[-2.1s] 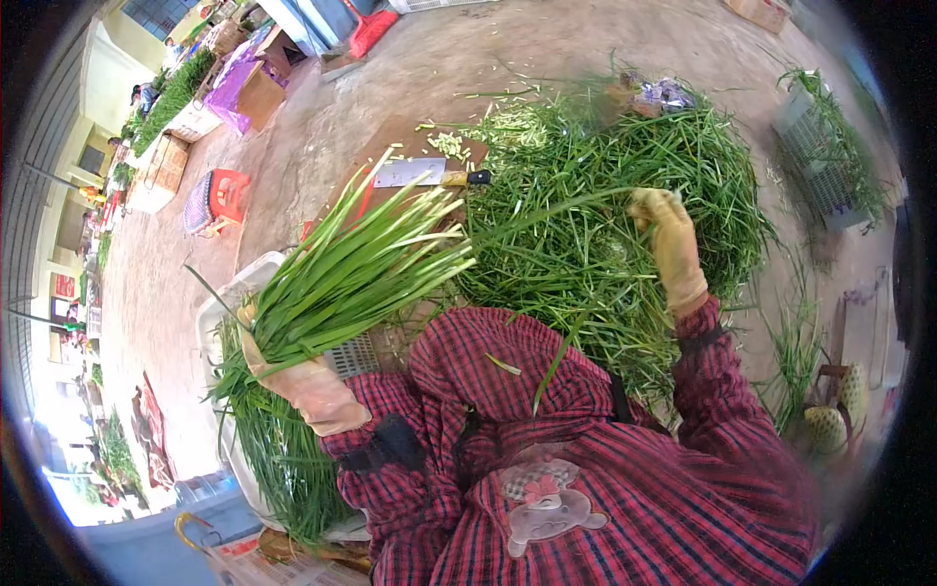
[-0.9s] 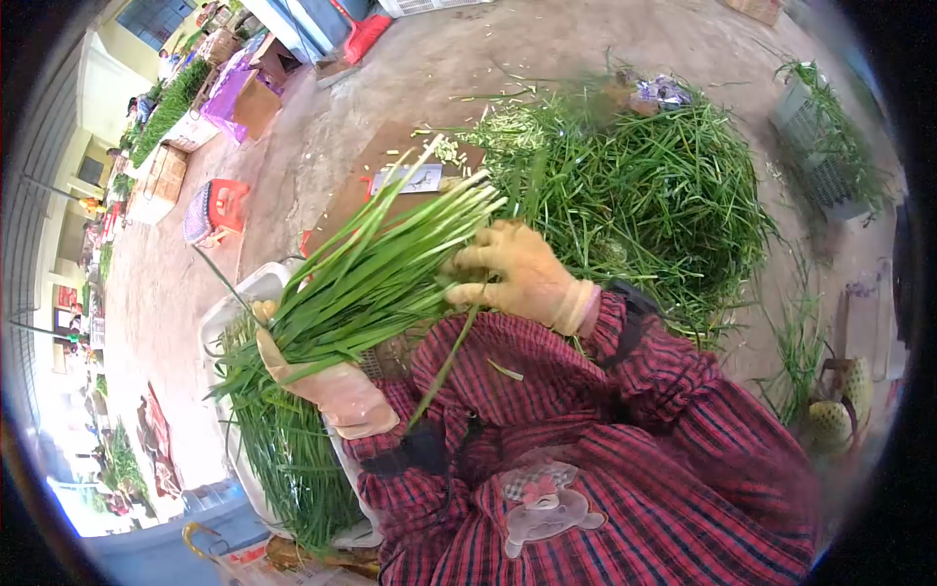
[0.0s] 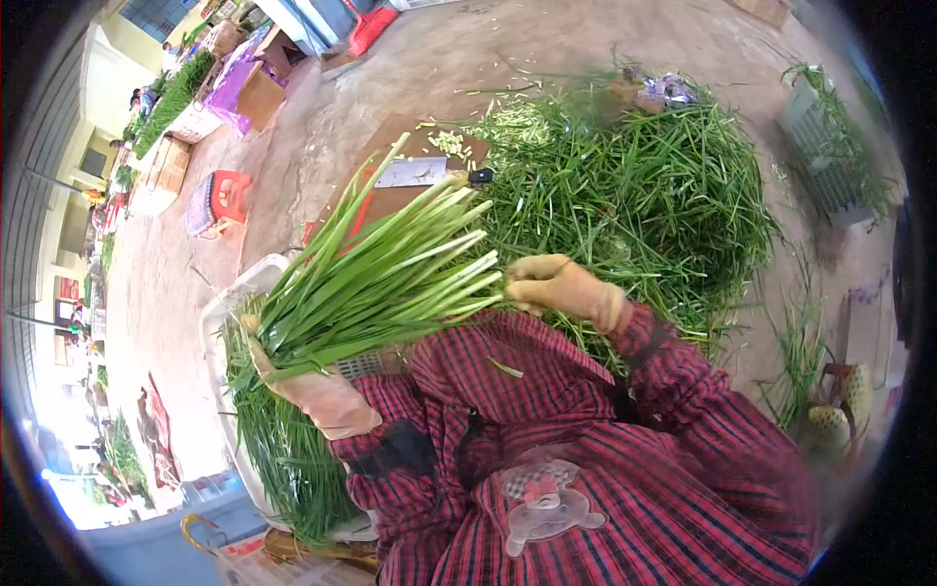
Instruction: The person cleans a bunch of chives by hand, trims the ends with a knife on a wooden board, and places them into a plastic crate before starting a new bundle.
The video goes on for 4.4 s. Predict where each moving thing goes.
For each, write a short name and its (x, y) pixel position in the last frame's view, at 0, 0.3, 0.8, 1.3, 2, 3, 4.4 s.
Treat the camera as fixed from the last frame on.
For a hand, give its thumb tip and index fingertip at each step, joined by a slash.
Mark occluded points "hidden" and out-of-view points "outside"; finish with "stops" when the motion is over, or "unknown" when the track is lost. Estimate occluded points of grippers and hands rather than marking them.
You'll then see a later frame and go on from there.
bunch of green chives: (366, 290) (368, 286) (357, 294) (340, 285) (344, 298) (361, 296) (371, 384)
left hand: (257, 338)/(261, 312) (285, 318)/(261, 307) (253, 326)/(262, 300) (260, 335)/(255, 317) (296, 343)/(245, 335) (264, 350)/(252, 331) (233, 379)/(243, 391)
right hand: (509, 292)/(505, 297) (514, 256)/(516, 230) (493, 278)/(485, 270) (466, 308)/(452, 279) (455, 278)/(435, 256) (462, 293)/(453, 288) (492, 287)/(477, 289)

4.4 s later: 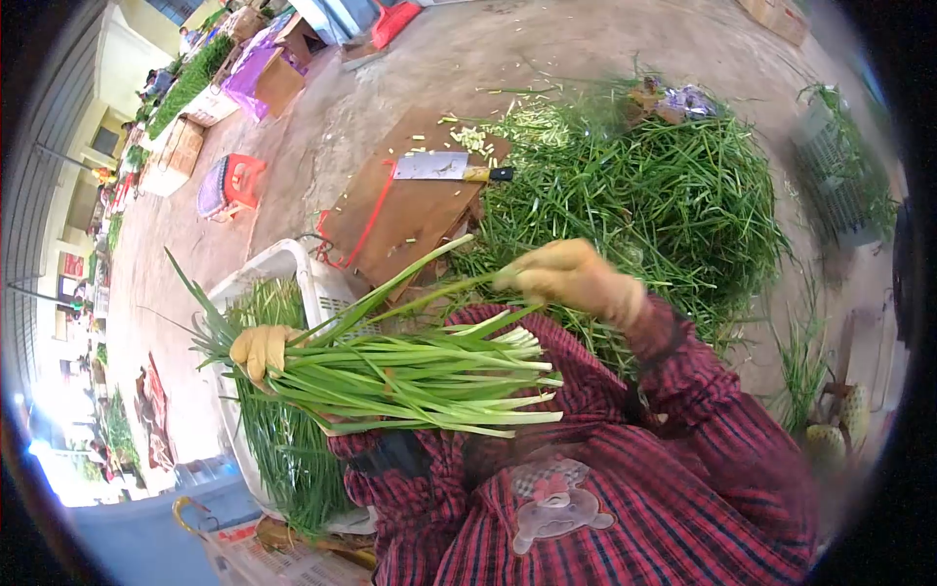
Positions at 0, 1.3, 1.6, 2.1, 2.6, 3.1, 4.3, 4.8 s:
bunch of green chives: (388, 374) (378, 376) (378, 378) (352, 366) (452, 395) (382, 414) (368, 431) (391, 425)
left hand: (245, 361)/(253, 374) (248, 352)/(261, 368) (254, 350)/(267, 367) (217, 375)/(221, 366) (470, 369)/(494, 356) (288, 423)/(287, 372) (286, 423)/(305, 356) (293, 412)/(314, 355)
right hand: (519, 281)/(503, 283) (439, 370)/(423, 355) (422, 389)/(412, 374) (614, 187)/(585, 244) (408, 314)/(402, 354) (387, 435)/(356, 373) (417, 424)/(434, 409) (587, 282)/(583, 244)

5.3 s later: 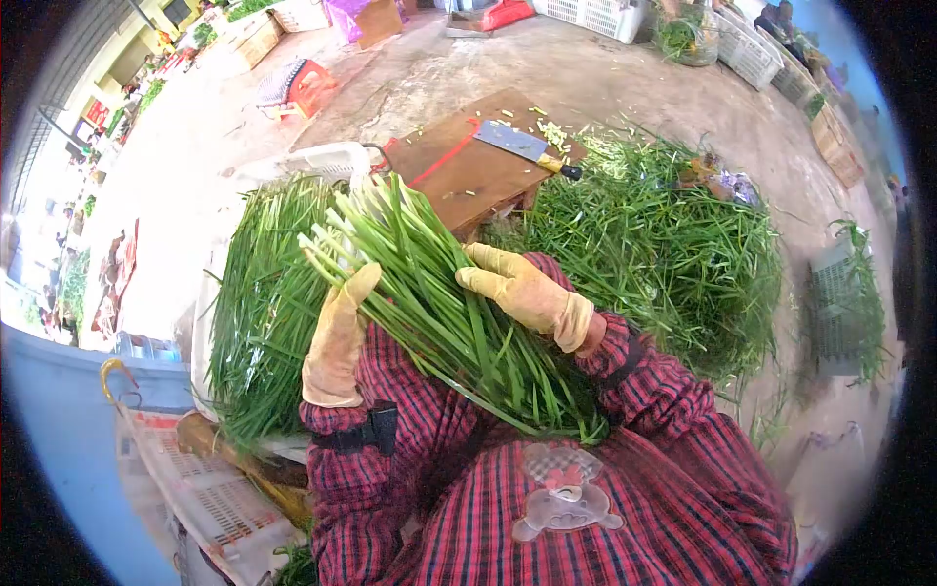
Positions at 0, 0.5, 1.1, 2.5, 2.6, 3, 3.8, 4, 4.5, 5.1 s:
bunch of green chives: (447, 315) (428, 327) (438, 320) (447, 328) (439, 327) (449, 317) (517, 141) (537, 116) (580, 116) (567, 80)
left hand: (367, 274)/(377, 253) (362, 271)/(387, 221) (400, 257)/(401, 217) (417, 261)/(421, 224) (403, 267)/(414, 227) (379, 230)/(390, 221) (364, 84)/(387, 90) (345, 36)/(373, 37) (352, 58)/(371, 50) (368, 93)/(343, 65)
right hand: (458, 277)/(442, 256) (438, 305)/(419, 301) (409, 218)/(413, 214) (697, 25)/(685, 15) (752, 45)/(752, 25) (550, 219)/(541, 165) (569, 211)/(565, 180) (570, 230)/(568, 209) (531, 253)/(535, 232) (587, 200)/(578, 185)

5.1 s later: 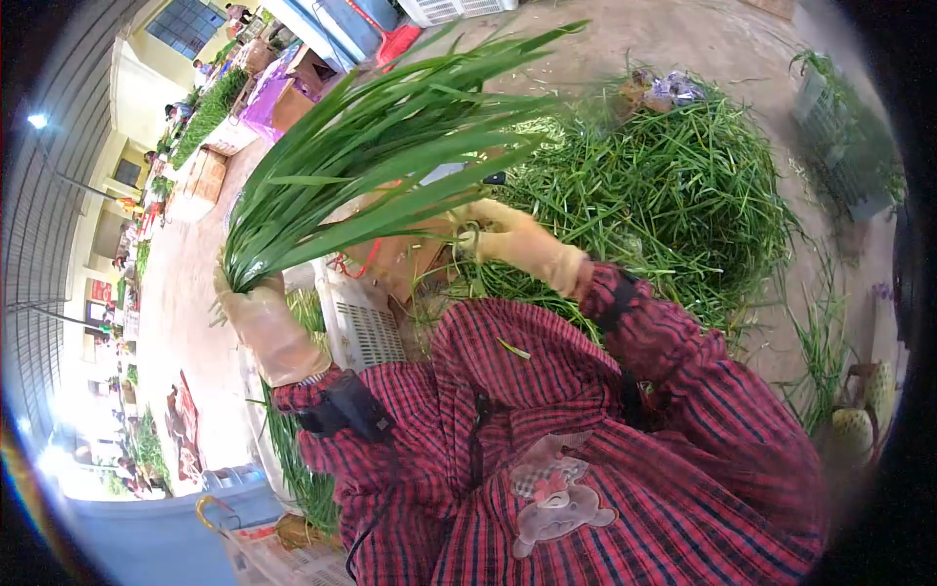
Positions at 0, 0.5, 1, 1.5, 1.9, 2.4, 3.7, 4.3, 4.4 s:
bunch of green chives: (366, 154) (355, 198) (399, 272) (464, 209) (441, 210) (450, 221) (460, 212) stops
left hand: (246, 261)/(224, 246) (198, 280)/(199, 259) (322, 254)/(323, 248) (331, 247)/(334, 242) (374, 245)/(368, 238) (386, 248)/(383, 237) (337, 387)/(298, 359) (305, 387)/(267, 368) (301, 389)/(263, 370)
right hand: (464, 233)/(454, 221) (542, 276)/(533, 265) (431, 290)/(393, 205) (435, 227)/(443, 202) (406, 222)/(416, 198) (404, 233)/(402, 201) (323, 325)/(323, 304) (329, 331)/(324, 317) (330, 349)/(327, 332)

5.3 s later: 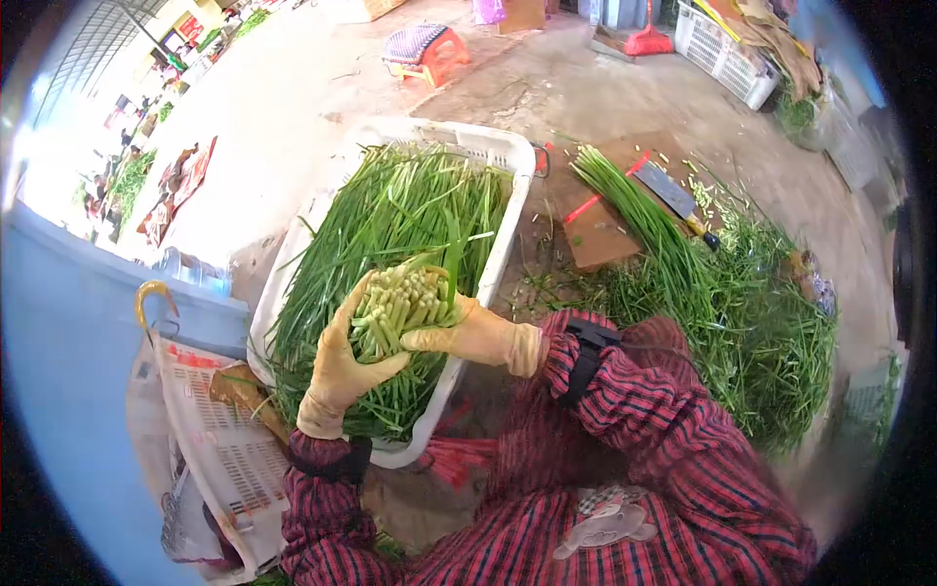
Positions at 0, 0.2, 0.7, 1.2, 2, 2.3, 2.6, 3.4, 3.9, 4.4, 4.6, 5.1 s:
thick bunch of green chives: (395, 322) (387, 337) (409, 347) (419, 354) (438, 313) (432, 325) (437, 334) (459, 337) (524, 246) (698, 331) (687, 359) (676, 366)
cleaver with yellow and black handle: (674, 198) (674, 198) (674, 198) (674, 198) (674, 198) (674, 198) (674, 198) (673, 195) (723, 215) (768, 391) (760, 399) (724, 377)
left hand: (402, 356)/(366, 275) (392, 356)/(346, 278) (436, 376)/(377, 303) (440, 415)/(397, 315) (483, 363)/(479, 305) (476, 355)/(465, 290) (470, 383)/(484, 330) (520, 347)/(505, 297) (613, 255)/(587, 204) (744, 352)/(745, 325) (719, 370)/(720, 348) (700, 368)/(698, 350)
right hand: (405, 342)/(397, 290) (387, 348)/(383, 296) (406, 408)/(402, 307) (411, 387)/(406, 335) (457, 350)/(476, 277) (524, 379)/(540, 305) (507, 380)/(488, 342) (695, 225)/(688, 208) (743, 248)/(747, 231) (762, 416)/(764, 410) (752, 423)/(755, 417) (724, 405)/(727, 398)

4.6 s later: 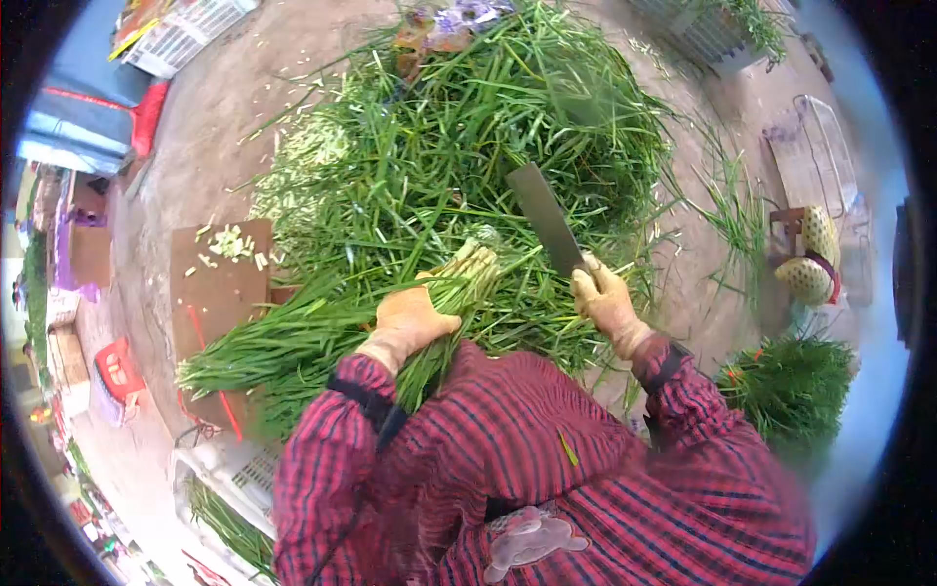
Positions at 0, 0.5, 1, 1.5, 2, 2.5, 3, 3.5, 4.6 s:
thick bunch of green chives: (436, 315) (453, 286) (453, 285) (450, 284) (448, 286) (439, 301) (421, 323) (415, 318) (471, 412)
cleaver with yellow and black handle: (550, 229) (487, 268) (495, 264) (467, 247) (464, 250) (471, 253) (337, 215) (244, 264) (244, 264)
left hand: (454, 323)/(432, 288) (459, 293)/(438, 280) (460, 296)/(439, 275) (460, 293)/(442, 288) (456, 296)/(438, 282) (454, 307)/(426, 290) (437, 325)/(409, 300) (432, 329)/(400, 301) (502, 411)/(437, 300)
right hand: (574, 275)/(571, 258) (524, 294)/(518, 279) (523, 289)/(526, 280) (493, 272)/(496, 270) (487, 276)/(490, 269) (491, 278)/(495, 268) (382, 246)/(368, 222) (321, 231)/(314, 208) (498, 386)/(459, 258)

